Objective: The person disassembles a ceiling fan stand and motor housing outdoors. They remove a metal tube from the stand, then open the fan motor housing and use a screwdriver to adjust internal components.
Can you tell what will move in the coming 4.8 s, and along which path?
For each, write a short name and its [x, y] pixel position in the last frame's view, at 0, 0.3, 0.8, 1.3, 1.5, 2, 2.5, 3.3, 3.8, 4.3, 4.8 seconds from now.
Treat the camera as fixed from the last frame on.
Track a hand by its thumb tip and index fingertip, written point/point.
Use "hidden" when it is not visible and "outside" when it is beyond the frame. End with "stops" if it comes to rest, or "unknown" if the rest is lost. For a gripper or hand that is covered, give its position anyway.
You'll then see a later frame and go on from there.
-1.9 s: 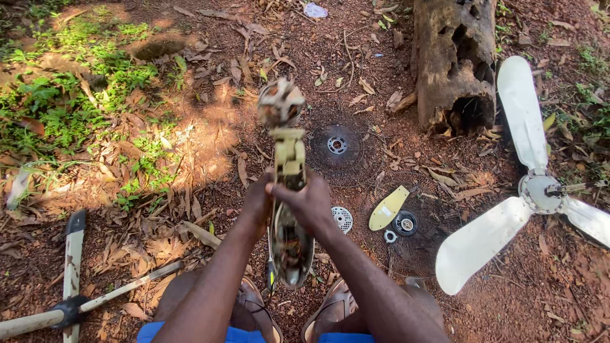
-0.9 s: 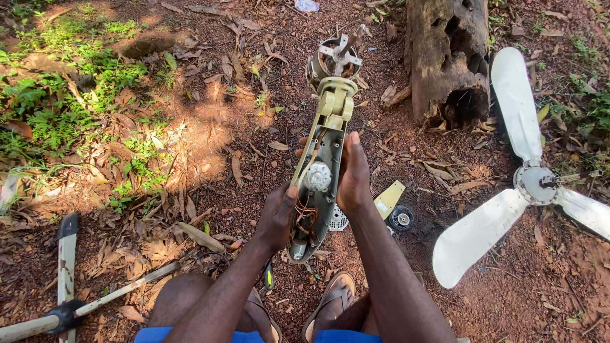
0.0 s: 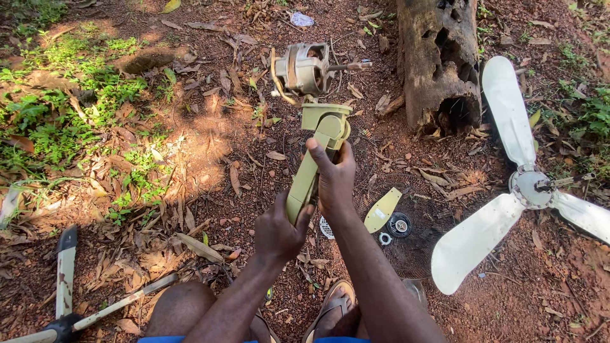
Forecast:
fan motor with olive-green control housing: [321, 129] [327, 129] [283, 182] [275, 195] [289, 200] [284, 217] [280, 219] [293, 190] [271, 214] [277, 224] [280, 227]
left hand: [311, 206]/[294, 195] [297, 199]/[294, 189] [215, 170]/[236, 156] [239, 174]/[244, 157] [257, 194]/[259, 182] [257, 170]/[293, 177] [265, 186]/[291, 190] [277, 182]/[259, 175] [247, 173]/[274, 179] [253, 174]/[286, 181] [259, 183]/[284, 191]
right hand: [312, 144]/[323, 138] [315, 149]/[324, 136] [296, 210]/[280, 194] [281, 196]/[290, 171] [302, 186]/[297, 169] [292, 188]/[270, 198] [277, 192]/[284, 170] [271, 199]/[277, 186] [269, 215]/[281, 197] [269, 207]/[288, 181] [271, 200]/[287, 195]

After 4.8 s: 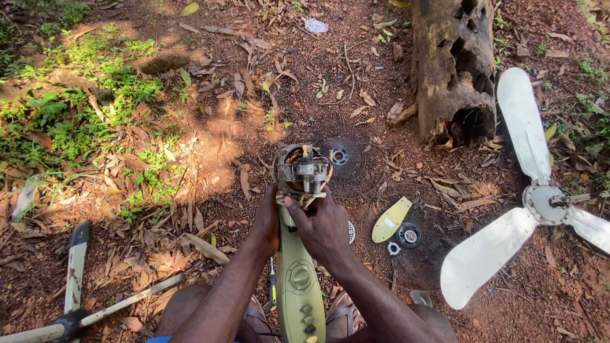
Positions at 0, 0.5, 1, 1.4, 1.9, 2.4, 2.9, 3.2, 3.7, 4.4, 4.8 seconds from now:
fan motor with olive-green control housing: [293, 229] [283, 215] [277, 211] [280, 215] [243, 182] [228, 190] [251, 196] [246, 195] [285, 211] [281, 196] [263, 206]
black and yellow screwdriver: [273, 279] [273, 279] [273, 279] [273, 279] hidden hidden hidden [303, 199] [302, 198] [300, 199] [278, 210]
left hand: [273, 183]/[297, 193] [265, 173]/[296, 182] [259, 175]/[295, 187] [259, 179]/[291, 188] [212, 144]/[253, 140] [221, 158]/[245, 159] [234, 154]/[255, 156] [235, 156]/[256, 158] [266, 176]/[283, 180] [244, 173]/[257, 172] [237, 167]/[253, 168]
right hand: [286, 202]/[301, 198] [277, 222]/[299, 177] [274, 221]/[312, 160] [290, 217]/[302, 166] [315, 185]/[319, 169] [296, 269]/[296, 279] [295, 262]/[295, 269] [320, 206]/[323, 204] [290, 206]/[318, 171] [268, 204]/[293, 193] [257, 227]/[281, 204]

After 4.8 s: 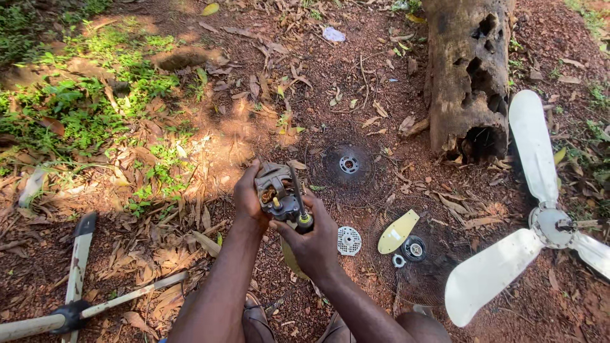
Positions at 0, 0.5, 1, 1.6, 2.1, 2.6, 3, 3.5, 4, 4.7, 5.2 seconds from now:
fan motor with olive-green control housing: [278, 202] [279, 216] [269, 213] [262, 206] [263, 206] [263, 204] [268, 187] [271, 187] [268, 196] [280, 199] [276, 208]
black and yellow screwdriver: [301, 208] [349, 192] [323, 207] [300, 219] [303, 216] [293, 222] [314, 213] [319, 205] [335, 196] [360, 196] [350, 203]
left hand: [254, 160]/[269, 163] [227, 164]/[257, 162] [218, 155]/[253, 155] [233, 155]/[247, 156] [233, 156]/[247, 156] [233, 155]/[242, 160] [241, 154]/[246, 158] [246, 161]/[257, 169] [250, 155]/[251, 153] [277, 155]/[275, 154] [269, 166]/[267, 168]
right hand: [272, 224]/[298, 202] [323, 202]/[332, 189] [332, 235]/[336, 188] [315, 248]/[316, 224] [318, 244]/[319, 221] [305, 250]/[310, 230] [329, 240]/[329, 213] [344, 218]/[351, 196] [364, 197]/[365, 192] [390, 195]/[398, 184] [383, 191]/[375, 206]

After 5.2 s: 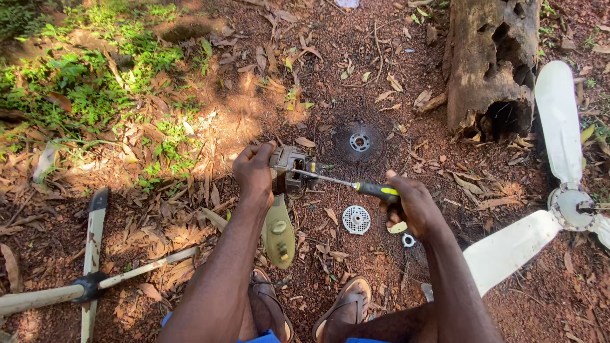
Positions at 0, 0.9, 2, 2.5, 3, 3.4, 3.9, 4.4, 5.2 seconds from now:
black and yellow screwdriver: [356, 186] [360, 178] [362, 164] [361, 171] [362, 167] [362, 166] [361, 173] [363, 167] [362, 165]
right hand: [391, 172]/[382, 188] [386, 167]/[385, 178] [401, 163]/[396, 165] [393, 164]/[391, 174] [394, 172]/[397, 160] [401, 170]/[400, 163] [390, 162]/[386, 169] [397, 166]/[398, 160] [397, 165]/[399, 157]

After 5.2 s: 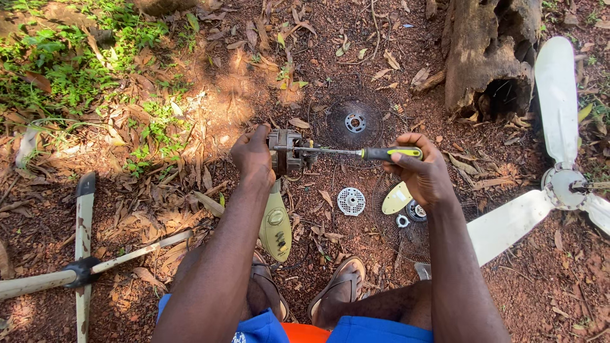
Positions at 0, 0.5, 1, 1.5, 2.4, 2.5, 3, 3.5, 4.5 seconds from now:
right hand: [399, 152]/[401, 144] [398, 148]/[393, 156] [402, 147]/[406, 136] [399, 146]/[392, 148] [401, 156]/[399, 147] [399, 150]/[392, 152] [398, 146]/[394, 145] [407, 140]/[403, 148] [401, 141]/[396, 150]

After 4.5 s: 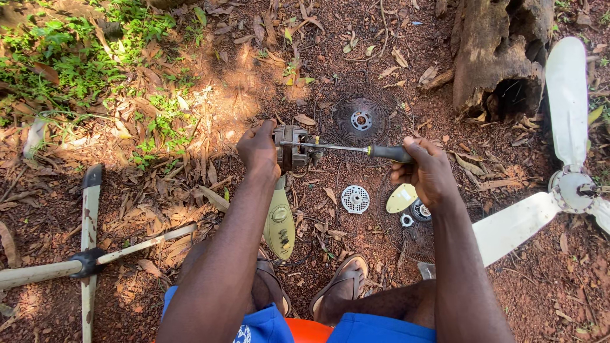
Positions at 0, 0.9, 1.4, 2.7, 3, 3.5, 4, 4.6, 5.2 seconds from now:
fan motor with olive-green control housing: [284, 170] [283, 168] [284, 168] [271, 169] [273, 168] stops
black and yellow screwdriver: [368, 150] [369, 146] [366, 154] [355, 144] [358, 145] [360, 150] [358, 155] [362, 152] [362, 146]
left hand: [275, 127]/[272, 129] [273, 126]/[271, 129] [272, 124]/[269, 128] [258, 119]/[257, 124] [260, 120]/[259, 126] [263, 121]/[260, 125] [261, 119]/[258, 123] [265, 122]/[261, 126] [265, 122]/[262, 126]
right hand: [407, 138]/[402, 147] [408, 150]/[411, 140] [400, 146]/[394, 154] [394, 137]/[391, 137] [398, 137]/[394, 140] [397, 142]/[395, 134] [395, 146]/[388, 145] [399, 141]/[394, 147] [398, 151]/[403, 135]

